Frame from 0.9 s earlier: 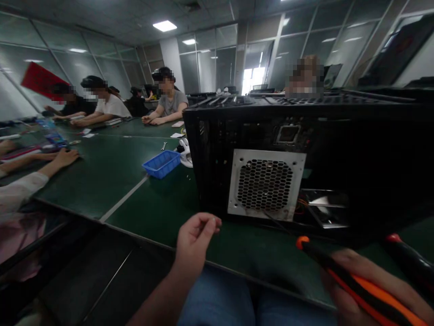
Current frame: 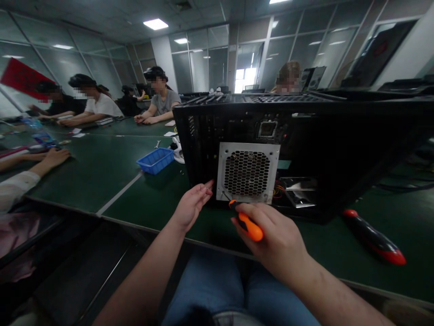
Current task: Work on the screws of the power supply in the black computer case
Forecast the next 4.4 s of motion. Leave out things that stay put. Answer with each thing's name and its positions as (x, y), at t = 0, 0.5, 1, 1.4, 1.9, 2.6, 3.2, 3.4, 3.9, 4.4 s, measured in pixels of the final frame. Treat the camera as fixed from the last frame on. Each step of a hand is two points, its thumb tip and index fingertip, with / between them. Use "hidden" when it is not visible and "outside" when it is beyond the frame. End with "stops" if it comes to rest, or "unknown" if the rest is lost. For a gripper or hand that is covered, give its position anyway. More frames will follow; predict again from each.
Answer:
orange and black screwdriver: (247, 222) (256, 222) (259, 211) (227, 237) (275, 240) (251, 217) (302, 219) (292, 208) (289, 192) (312, 180)
left hand: (210, 187)/(209, 195) (208, 192)/(208, 199) (215, 195)/(216, 199) (217, 195)/(219, 198) stops
right hand: (239, 219)/(239, 210) (242, 222)/(244, 211) (249, 208)/(251, 200) (226, 229)/(225, 224) (253, 226)/(254, 221) (247, 210)/(243, 205) (288, 213)/(292, 208) (271, 201)/(276, 196) (269, 188)/(274, 184) (282, 173)/(291, 171)

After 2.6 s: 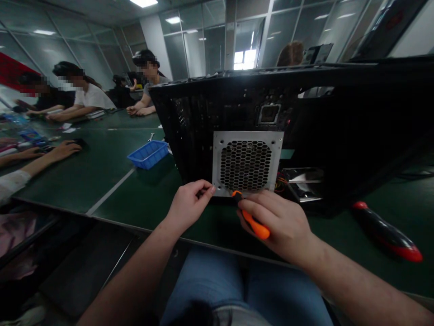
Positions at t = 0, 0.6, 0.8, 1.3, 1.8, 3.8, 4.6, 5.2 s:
orange and black screwdriver: (250, 217) (307, 218) (298, 206) (292, 187) (320, 171) hidden (269, 213) (270, 213)
right hand: (244, 209)/(240, 203) (294, 215)/(299, 209) (273, 200)/(279, 193) (270, 184)/(276, 179) (287, 166)/(297, 163) unknown

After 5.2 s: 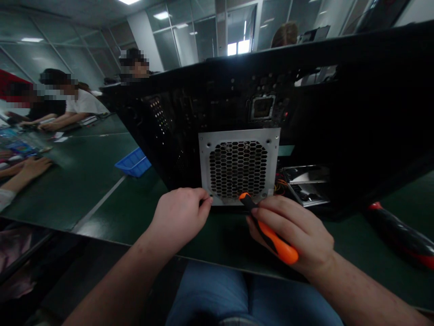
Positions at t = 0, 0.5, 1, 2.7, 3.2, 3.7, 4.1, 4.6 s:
orange and black screwdriver: (267, 230) (268, 230) (268, 230) hidden outside stops
large red and black screwdriver: (403, 234) (403, 234) (403, 234) hidden hidden hidden (343, 324) (304, 307)
left hand: (209, 197)/(205, 207) (210, 197)/(196, 211) (212, 195)/(201, 187) (212, 193)/(210, 195) (211, 194)/(204, 187) (212, 196)/(209, 193) (211, 196)/(210, 194) (210, 197)/(209, 190)

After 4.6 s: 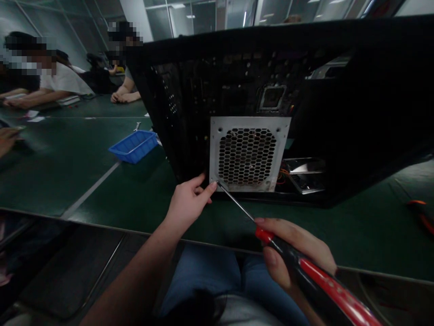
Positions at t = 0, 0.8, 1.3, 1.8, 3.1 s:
large red and black screwdriver: (309, 276) (299, 274) (313, 280) (308, 263) (330, 270)
right hand: (265, 244)/(256, 222) (259, 238)/(258, 219) (243, 243)/(258, 224) (272, 263)/(305, 226) (277, 286)/(307, 266)

